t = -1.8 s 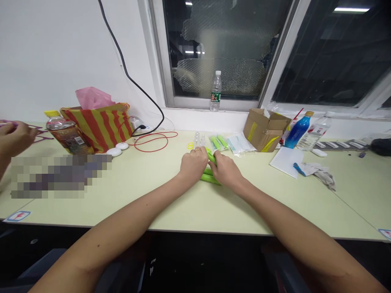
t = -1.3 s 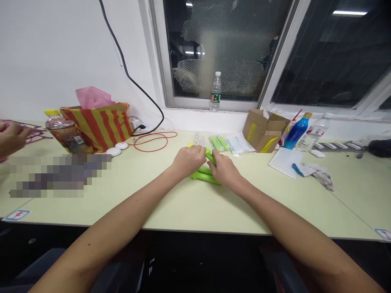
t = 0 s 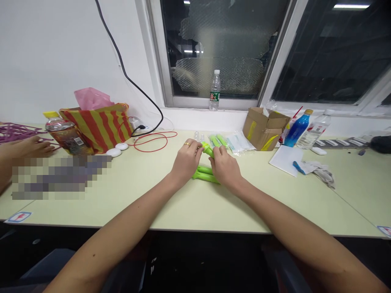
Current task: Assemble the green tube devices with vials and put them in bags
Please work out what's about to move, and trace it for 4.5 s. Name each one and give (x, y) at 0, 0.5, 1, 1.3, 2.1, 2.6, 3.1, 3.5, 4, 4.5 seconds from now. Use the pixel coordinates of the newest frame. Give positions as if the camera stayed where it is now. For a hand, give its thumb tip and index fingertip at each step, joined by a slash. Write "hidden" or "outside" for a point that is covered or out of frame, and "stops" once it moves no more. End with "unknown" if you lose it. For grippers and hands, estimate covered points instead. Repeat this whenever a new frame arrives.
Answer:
green plastic tube device: (210, 151) (206, 154) (213, 152) (213, 157) (214, 155) (215, 157) (214, 156) stops
small yellow ring: (205, 147) (206, 146) (207, 145) (206, 151) (209, 153) (211, 154) (209, 154) (207, 154) (207, 150) (207, 150)
left hand: (202, 149)/(203, 148) (196, 151)/(196, 152) (200, 148)/(199, 142) (201, 148)/(205, 145) (206, 152)/(207, 148) (211, 154)/(212, 148) (212, 152)/(212, 147) (204, 151)/(206, 149) (205, 151)/(208, 146) (207, 152)/(208, 145)

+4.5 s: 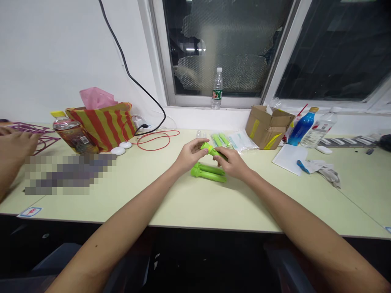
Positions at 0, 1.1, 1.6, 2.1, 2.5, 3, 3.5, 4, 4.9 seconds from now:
green plastic tube device: (216, 153) (224, 162) (222, 159) (223, 163) (217, 161) (217, 161) (225, 165) (229, 167) (227, 146)
small yellow ring: (210, 149) (215, 154) (216, 148) (216, 155) (213, 157) (212, 157) (217, 158) (220, 158) hidden
left hand: (210, 151)/(211, 143) (215, 158)/(215, 148) (212, 152)/(209, 144) (216, 157)/(218, 150) (215, 155)/(214, 153) (214, 155)/(214, 153) (215, 159)/(218, 152) (215, 158)/(220, 148) (199, 145)/(203, 140)
right hand: (215, 157)/(212, 156) (221, 159)/(214, 163) (220, 150)/(215, 158) (217, 155)/(215, 161) (215, 154)/(217, 161) (215, 154)/(217, 161) (217, 157)/(213, 165) (217, 163)/(216, 168) (224, 147)/(226, 152)

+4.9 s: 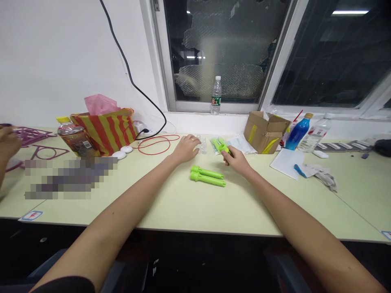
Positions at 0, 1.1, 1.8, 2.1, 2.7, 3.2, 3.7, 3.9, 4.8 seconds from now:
green plastic tube device: (225, 151) (224, 153) (221, 157) (221, 157) (220, 159) (221, 156) (222, 156) (221, 156) (219, 158)
clear plastic cap: hidden hidden hidden hidden hidden (198, 148) (198, 148) (197, 147) (207, 152)
left hand: (199, 149)/(202, 144) (210, 148)/(209, 148) (207, 148)/(206, 150) (208, 148)/(206, 151) (212, 151)/(208, 154) (191, 145)/(193, 148) (195, 151)/(199, 141) (196, 150)/(196, 143) (207, 147)/(204, 146)
right hand: (222, 151)/(225, 156) (221, 156)/(221, 149) (217, 159)/(217, 152) (217, 160)/(217, 151) (215, 162)/(214, 154) (216, 158)/(217, 150) (217, 158)/(217, 150) (216, 158)/(217, 151) (215, 161)/(215, 150)

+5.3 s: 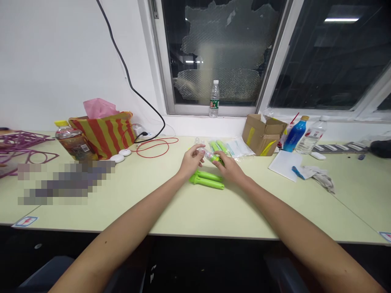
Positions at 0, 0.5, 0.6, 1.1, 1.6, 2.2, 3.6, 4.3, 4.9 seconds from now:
clear plastic cap: (206, 152) (206, 157) (206, 158) (208, 156) (202, 158) (203, 156) (203, 157) stops
left hand: (205, 152)/(206, 147) (204, 149)/(199, 151) (203, 149)/(199, 156) (206, 157)/(208, 155) (199, 145)/(200, 160) (207, 153)/(205, 157) (200, 147)/(194, 158) (199, 148)/(192, 160) (203, 150)/(198, 161)
right hand: (214, 161)/(213, 155) (212, 166)/(213, 157) (211, 166)/(212, 158) (219, 166)/(215, 159) (214, 165)/(209, 155) (214, 165)/(217, 168) (213, 164)/(215, 165) (213, 166)/(214, 166) (214, 167)/(220, 173)

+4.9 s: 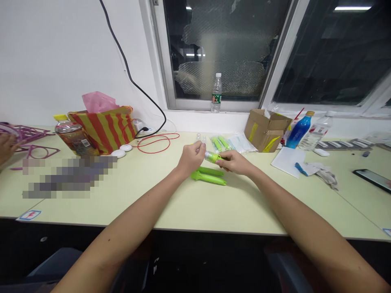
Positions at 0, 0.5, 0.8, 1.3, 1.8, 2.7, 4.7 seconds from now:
green plastic tube device: (218, 160) (218, 162) (228, 169) (215, 157) (220, 166) (224, 155) (200, 168)
clear plastic cap: (207, 155) (207, 158) (210, 161) (205, 154) (208, 160) (206, 145) (206, 140)
clear plastic bag with teal label: (241, 144) (241, 144) (241, 144) (241, 144) (241, 144) (241, 144) (246, 135)
left hand: (206, 145)/(200, 156) (203, 146)/(196, 158) (207, 149)/(199, 160) (203, 143)/(195, 156) (205, 148)/(197, 160) (205, 146)/(201, 142) (204, 140)/(213, 144)
right hand: (216, 162)/(222, 168) (215, 165)/(224, 170) (219, 165)/(219, 174) (215, 162)/(218, 163) (216, 168)/(222, 174) (226, 158)/(225, 158) (252, 144)/(254, 144)

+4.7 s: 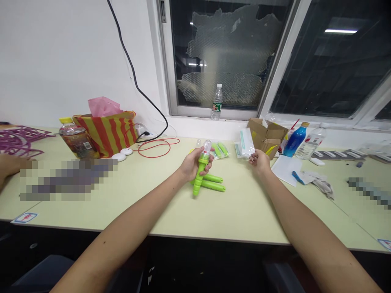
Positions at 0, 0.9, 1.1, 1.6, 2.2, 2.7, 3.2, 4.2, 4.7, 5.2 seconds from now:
green plastic tube device: (200, 174) (193, 162) (197, 166) (194, 166) (200, 172) (196, 166) (194, 139) (207, 152) (214, 153) (214, 156)
clear plastic cap: (207, 147) (185, 140) (188, 141) (189, 141) (208, 149) (195, 139) (167, 125) (186, 135) (196, 138) (198, 142)
clear plastic bag with teal label: (245, 143) (211, 154) (217, 158) (229, 164) (234, 171) (234, 167) (234, 172) (231, 167) stops
left hand: (205, 147)/(213, 151) (199, 144)/(192, 144) (204, 146)/(197, 146) (204, 145)/(199, 144) (218, 159)/(216, 153) (207, 144)/(204, 142) (182, 123)/(177, 126) (191, 139)/(190, 140) (207, 143)/(192, 134) (207, 143)/(194, 140)
right hand: (250, 152)/(252, 152) (235, 162)/(225, 159) (228, 159)/(220, 157) (227, 168)/(219, 163) (226, 168)/(219, 168) (225, 164)/(217, 161) (222, 168)/(216, 166) (218, 165)/(217, 161) (218, 163)/(217, 158) (216, 165)/(218, 165)

